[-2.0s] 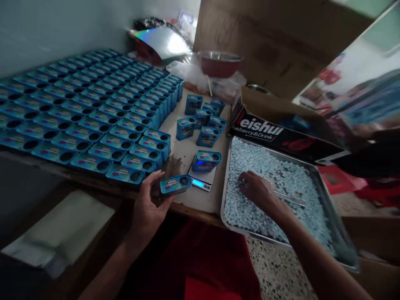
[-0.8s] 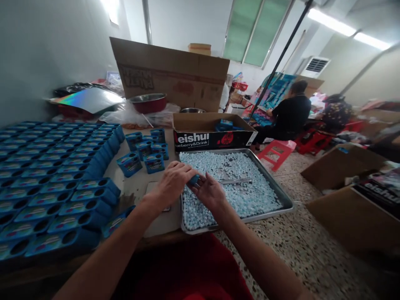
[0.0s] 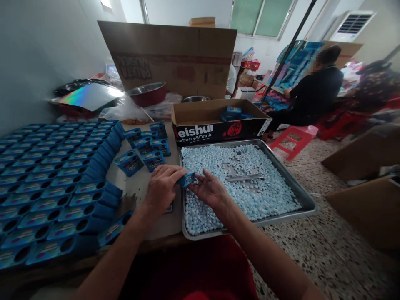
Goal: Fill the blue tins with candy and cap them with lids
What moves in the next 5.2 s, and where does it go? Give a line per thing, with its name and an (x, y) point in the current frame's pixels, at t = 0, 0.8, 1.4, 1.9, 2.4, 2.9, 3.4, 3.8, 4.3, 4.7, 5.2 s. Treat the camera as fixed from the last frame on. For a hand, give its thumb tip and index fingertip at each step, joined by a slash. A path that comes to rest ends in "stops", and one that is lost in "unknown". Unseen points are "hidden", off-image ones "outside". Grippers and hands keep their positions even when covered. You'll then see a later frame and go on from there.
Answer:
blue candy tin: (186, 178) (186, 179) (173, 172) (101, 173) (150, 187) (151, 186) (151, 186) (151, 186) (150, 184) (120, 165) (85, 162)
left hand: (175, 179)/(188, 174) (175, 179)/(187, 172) (175, 176)/(169, 166) (108, 177)/(98, 162) (147, 190)/(150, 177) unknown
right hand: (201, 170)/(195, 171) (202, 169)/(194, 171) (207, 168)/(196, 171) (162, 201)/(160, 190) (173, 198)/(172, 195) (185, 197)/(186, 193) (201, 206)/(199, 200) (203, 192)/(200, 195) (165, 173)/(164, 174) (182, 167)/(181, 167) (115, 241)/(99, 225)

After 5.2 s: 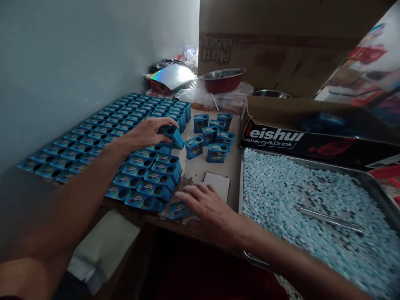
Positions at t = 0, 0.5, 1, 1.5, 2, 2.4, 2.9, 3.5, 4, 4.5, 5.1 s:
blue candy tin: (181, 211) (218, 180) stops
blue candy tin: (171, 136) (173, 149) (172, 154) stops
left hand: (174, 141)/(178, 129) (173, 153)/(182, 145) (180, 150)/(182, 140) (200, 173)/(207, 163) (209, 186)/(212, 162) (213, 190)/(212, 169) (199, 190)/(201, 179) (205, 217)/(203, 214) (204, 213)/(204, 213) (208, 221)/(208, 223) (209, 215)/(209, 216)
right hand: (185, 221)/(175, 200) (219, 182)/(217, 172) (261, 199)/(256, 186) (270, 202)/(268, 202) (272, 202)/(269, 201) (242, 182)/(237, 182) (235, 177)/(221, 177) (221, 174)/(218, 174) (261, 180)/(257, 178) (275, 205)/(270, 202) (263, 188)/(265, 191)

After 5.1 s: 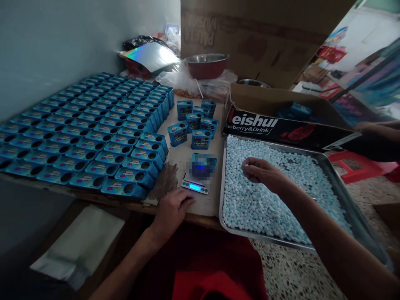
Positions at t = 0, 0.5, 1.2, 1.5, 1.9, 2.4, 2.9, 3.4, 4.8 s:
blue candy tin: (204, 164) (204, 164) (204, 164) (204, 164) (206, 163) (161, 88) (162, 132) stops
blue candy tin: (177, 133) (177, 133) (177, 133) (177, 133) (177, 133) (177, 133) (194, 158) (201, 167) (201, 167)
left hand: (193, 197)/(194, 198) (204, 157)/(207, 156) (179, 157)/(180, 150) (184, 163)/(186, 150) (208, 171)/(209, 156) (164, 92)/(161, 77) (163, 131)/(172, 125) (164, 140)/(171, 131) (190, 171)/(188, 155)
right hand: (242, 168)/(244, 171) (242, 157)/(239, 159) (220, 150)/(220, 151) (215, 150)/(216, 152) (219, 145)/(220, 148) (184, 129)/(184, 131) (208, 153)/(205, 160) (224, 160)/(222, 163) (214, 159)/(206, 164)

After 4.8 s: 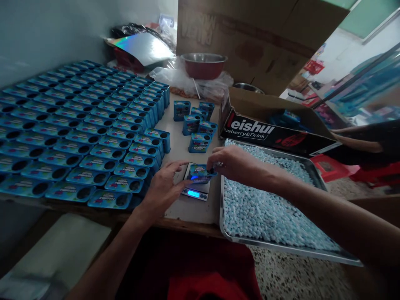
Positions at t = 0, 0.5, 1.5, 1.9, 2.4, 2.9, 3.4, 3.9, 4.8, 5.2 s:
right hand: (217, 167)/(209, 173) (224, 163)/(218, 168) (245, 170)/(246, 176) (205, 171)/(209, 172) (209, 170)/(211, 169) (235, 173)/(236, 173) (218, 167)/(212, 172) (229, 186)/(228, 185) (237, 174)/(234, 175) (211, 174)/(208, 168)

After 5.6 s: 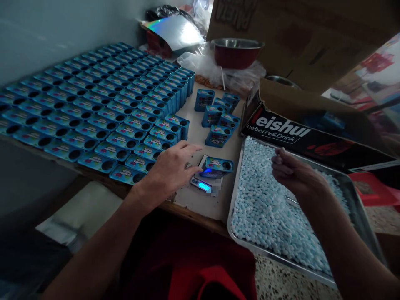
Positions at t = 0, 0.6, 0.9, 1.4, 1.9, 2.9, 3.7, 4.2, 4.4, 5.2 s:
blue candy tin: (179, 124) (179, 124) (179, 124) (179, 124) (179, 124) (179, 124) (179, 124) (179, 124) (179, 124) (184, 114)
blue candy tin: (217, 168) (217, 168) (217, 168) (217, 168) (217, 168) (217, 168) (217, 168) (217, 167) (222, 166) (185, 109)
blue candy tin: (218, 137) (218, 137) (218, 137) (218, 137) (218, 137) (218, 137) (218, 137) (218, 137) (218, 137) (222, 154)
left hand: (200, 168)/(203, 148) (202, 170)/(207, 152) (204, 168)/(208, 152) (204, 165)/(206, 150) (203, 170)/(205, 153) (199, 168)/(202, 154) (216, 174)/(219, 157) (214, 171)/(218, 152) (223, 175)/(229, 160) (186, 116)/(193, 110)
right hand: (273, 152)/(273, 157) (229, 165)/(224, 169) (228, 169)/(225, 169) (252, 191)/(250, 185) (261, 190)/(261, 187) (257, 163)/(254, 157) (265, 170)/(261, 169) (234, 165)/(228, 163) (245, 155)/(238, 156) (232, 154)/(232, 158)

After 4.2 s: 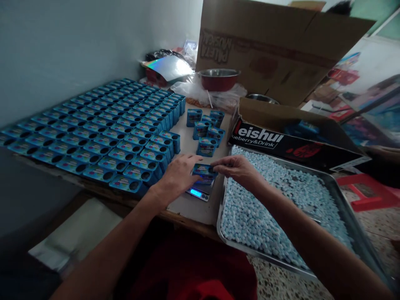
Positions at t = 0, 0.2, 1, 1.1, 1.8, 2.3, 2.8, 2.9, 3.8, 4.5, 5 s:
blue candy tin: (171, 138) (171, 138) (175, 130) (176, 135) (173, 133) stops
blue candy tin: (204, 173) (209, 172) (177, 126) (177, 130) hidden hidden hidden hidden hidden hidden hidden
blue candy tin: (207, 148) (207, 148) (208, 161) (204, 169) (205, 171) (205, 171) (205, 171) (205, 171) (201, 170) (205, 171) (205, 171)
left hand: (200, 175)/(204, 159) (210, 179)/(214, 166) (177, 132)/(183, 127) (178, 134)/(183, 130) (187, 146)/(195, 137) (179, 183)/(186, 176) (184, 180)/(191, 170) (185, 177)/(192, 167) (189, 172)/(193, 162) (186, 172)/(189, 162) (184, 173)/(188, 161)
right hand: (214, 168)/(211, 168) (222, 159)/(219, 161) (216, 160)/(217, 164) (215, 169)/(216, 172) (247, 186)/(245, 184) (253, 204)/(250, 201) (241, 188)/(242, 187) (236, 183)/(238, 182) (205, 162)/(205, 164) (216, 161)/(207, 163) (233, 184)/(230, 179)

